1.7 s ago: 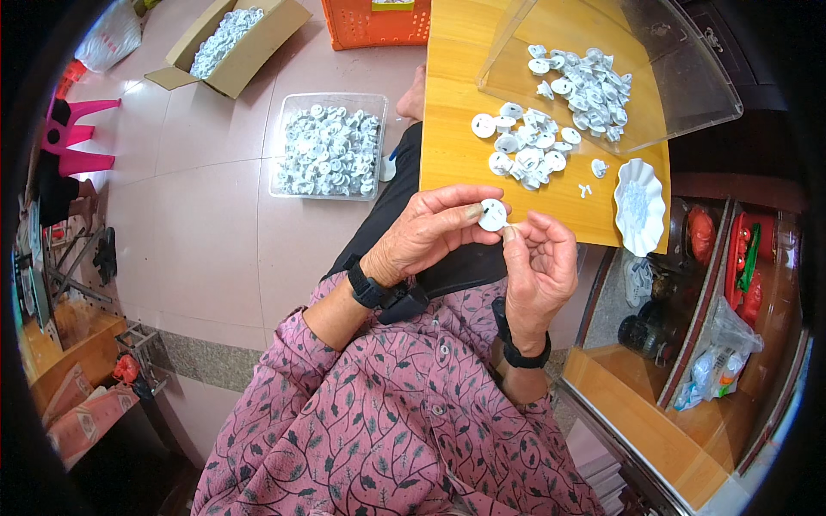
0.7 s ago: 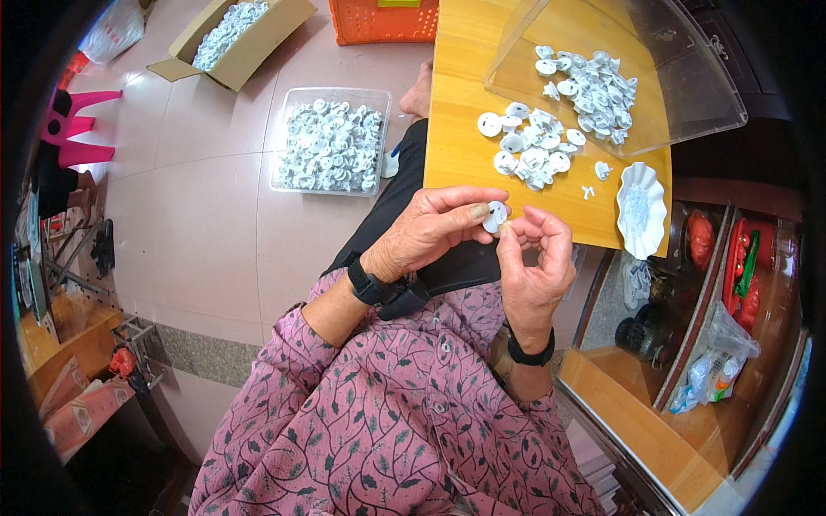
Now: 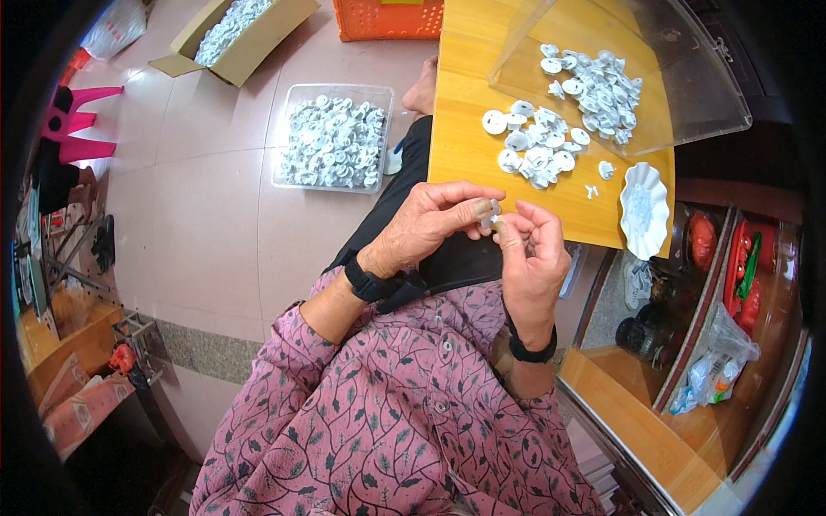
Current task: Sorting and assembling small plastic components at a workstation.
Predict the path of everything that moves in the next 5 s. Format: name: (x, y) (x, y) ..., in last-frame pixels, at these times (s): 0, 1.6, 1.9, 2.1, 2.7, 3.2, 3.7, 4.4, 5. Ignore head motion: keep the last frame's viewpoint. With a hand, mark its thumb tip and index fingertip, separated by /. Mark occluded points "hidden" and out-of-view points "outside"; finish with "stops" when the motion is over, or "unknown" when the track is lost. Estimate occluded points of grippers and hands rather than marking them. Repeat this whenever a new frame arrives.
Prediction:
left hand: (484, 208)/(499, 201) (345, 114)/(362, 120) (422, 179)/(427, 176) (434, 184)/(430, 176) (439, 178)/(434, 170) (424, 186)/(422, 175) (419, 188)/(420, 178) (423, 190)/(421, 177) (425, 191)/(423, 179)

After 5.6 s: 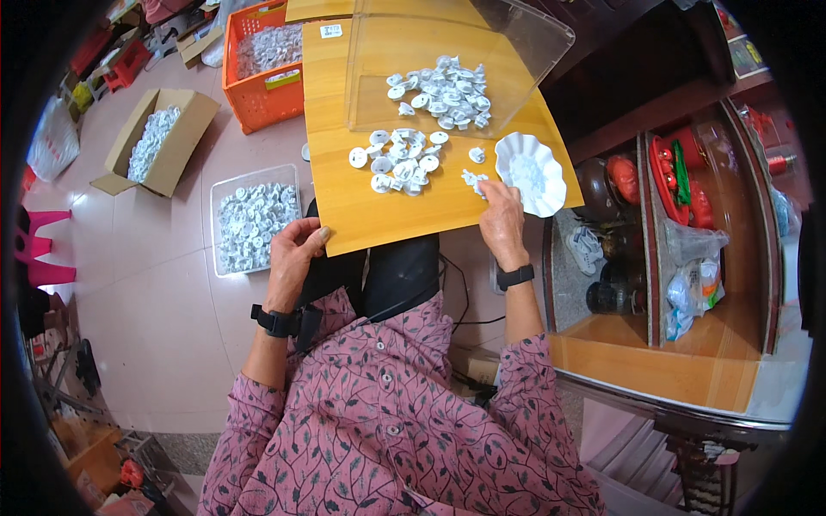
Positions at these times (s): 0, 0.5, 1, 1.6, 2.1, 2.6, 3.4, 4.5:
bunch of small white pins: (475, 182) (466, 198) (471, 194) (475, 191) hidden hidden (477, 192) (477, 192)
left hand: (325, 230)/(325, 223) (326, 229)/(326, 222) (440, 397)/(462, 376) (506, 515)/(589, 414) outside/(175, 188) (181, 433)/(138, 70) (162, 302)/(185, 78) (379, 207)/(381, 185)
right hand: (495, 203)/(483, 185) (482, 195)/(470, 181) (495, 222)/(483, 201) (495, 223)/(484, 195) (496, 226)/(489, 204) (499, 233)/(490, 207) (503, 225)/(497, 200) (495, 237)/(494, 215)

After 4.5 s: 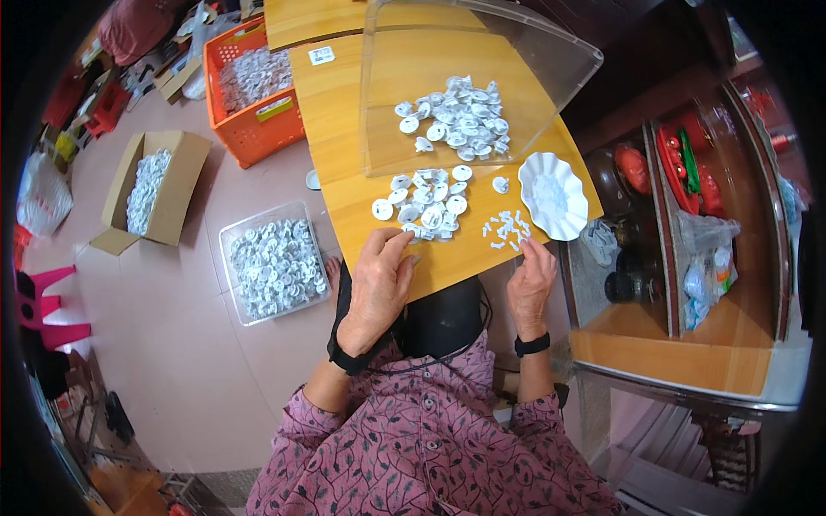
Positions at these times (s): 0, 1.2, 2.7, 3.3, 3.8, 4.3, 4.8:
white plastic disc: (410, 231) (419, 256) (407, 270) (423, 276) (422, 282) (421, 284) (405, 280)
small white plastic pin: hidden hidden hidden (469, 268) (439, 281) (436, 279) (461, 253)
left hand: (411, 259)/(411, 236) (411, 263)/(411, 248) (390, 269)/(400, 249) (408, 280)/(420, 257) (412, 288)/(419, 265) (414, 291)/(421, 268) (400, 284)/(405, 262)
right hand: (524, 264)/(522, 243) (508, 274)/(502, 255) (516, 262)/(516, 251) (475, 276)/(476, 269) (442, 286)/(452, 265) (442, 284)/(447, 269) (464, 259)/(466, 258)

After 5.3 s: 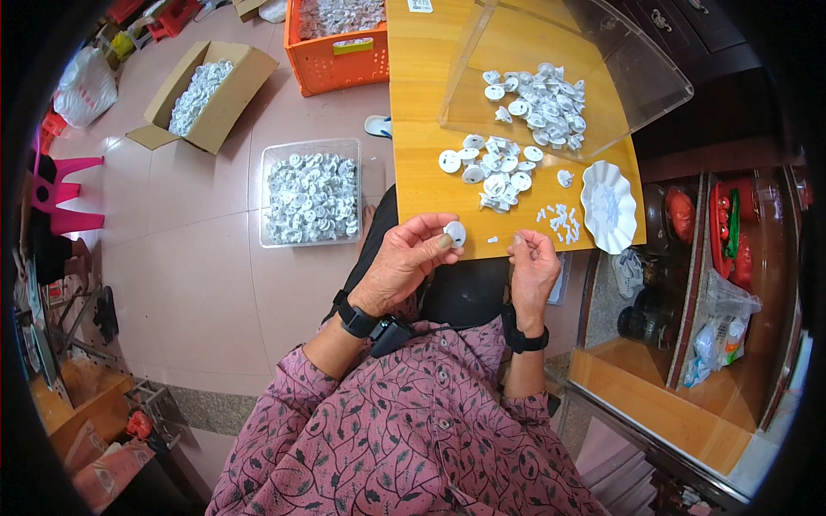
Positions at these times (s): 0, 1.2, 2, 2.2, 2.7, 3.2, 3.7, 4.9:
left hand: (444, 237)/(454, 219) (452, 246)/(463, 227) (453, 252)/(462, 230) (453, 252)/(462, 230) (457, 257)/(463, 234) (450, 256)/(459, 232) (452, 255)/(458, 232) (325, 192)/(317, 185)
right hand: (518, 238)/(519, 235) (485, 244)/(482, 240) (477, 251)/(477, 239) (477, 251)/(477, 239) (472, 253)/(474, 242) (474, 250)/(479, 242) (470, 248)/(476, 250) (502, 265)/(498, 238)

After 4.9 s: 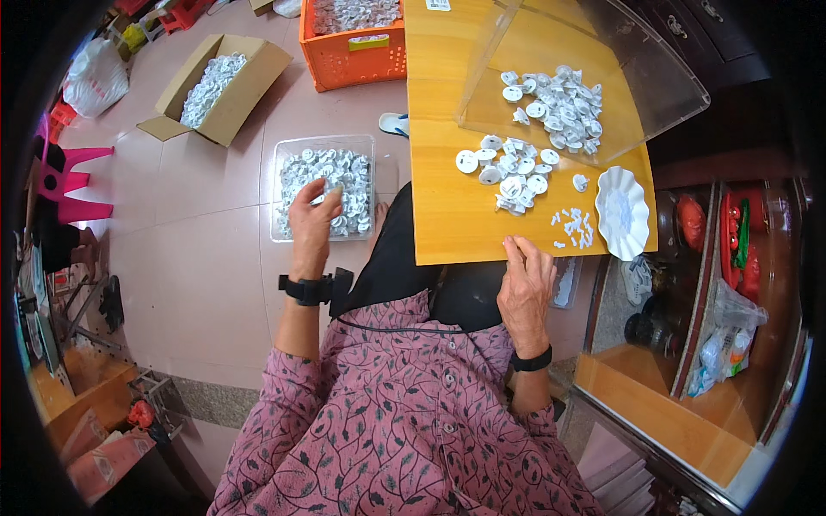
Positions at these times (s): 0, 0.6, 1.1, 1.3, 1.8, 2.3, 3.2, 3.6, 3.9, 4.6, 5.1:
white plastic disc: (466, 161) (469, 186) (471, 207) (473, 231) (476, 246) (475, 248) (464, 255) (467, 253) (465, 254) (377, 203) hidden
small white plastic pin: hidden hidden (504, 247) (502, 246) (487, 255) hidden hidden hidden hidden hidden hidden
left hand: (339, 188)/(331, 181) (466, 169)/(465, 153) (470, 213)/(455, 216) (470, 239)/(460, 239) (470, 259)/(480, 229) (470, 263)/(479, 233) (464, 272)/(475, 246) (465, 268)/(473, 242) (467, 269)/(474, 242) (378, 209)/(378, 192) (394, 192)/(385, 179)
right hand: (516, 267)/(512, 240) (515, 262)/(516, 255) (508, 253)/(508, 247) (505, 251)/(505, 244) (495, 255)/(494, 247) (488, 257)/(506, 238) (482, 259)/(495, 245) (483, 259)/(486, 261) (477, 258)/(484, 261) (533, 260)/(535, 257) (545, 262)/(545, 243)

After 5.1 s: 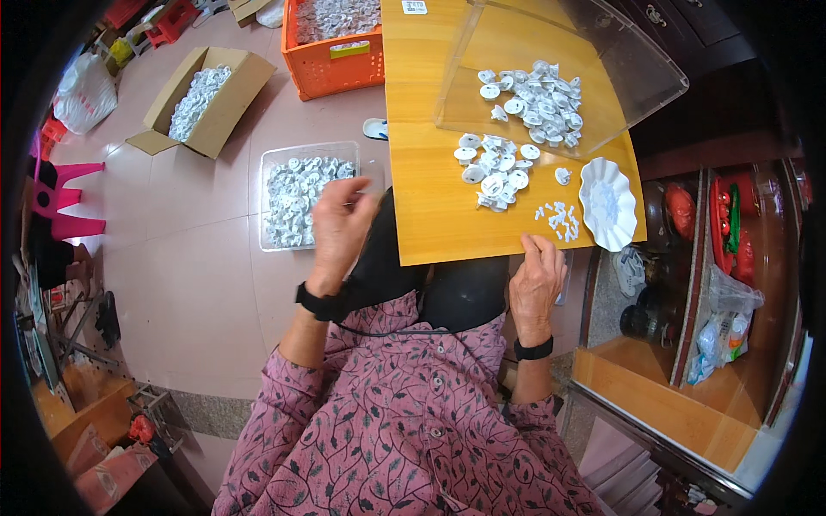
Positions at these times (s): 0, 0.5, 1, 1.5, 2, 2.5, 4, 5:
white plastic disc: hidden hidden (479, 214) (467, 231) (460, 240) (466, 245) (461, 249) (451, 253)
small white plastic pin: hidden (524, 245) (520, 247) (502, 242) (490, 248) (479, 246) hidden hidden
left hand: (375, 196)/(366, 183) (481, 216)/(483, 200) (481, 222)/(480, 209) (453, 229)/(465, 211) (451, 241)/(462, 221) (459, 256)/(468, 228) (452, 244)/(466, 236) (442, 239)/(457, 238)
right hand: (530, 257)/(530, 238) (528, 259)/(532, 249) (518, 258)/(521, 250) (509, 246)/(507, 243) (499, 250)/(515, 238) (483, 253)/(504, 237) (471, 259)/(487, 248) (463, 257)/(477, 250)

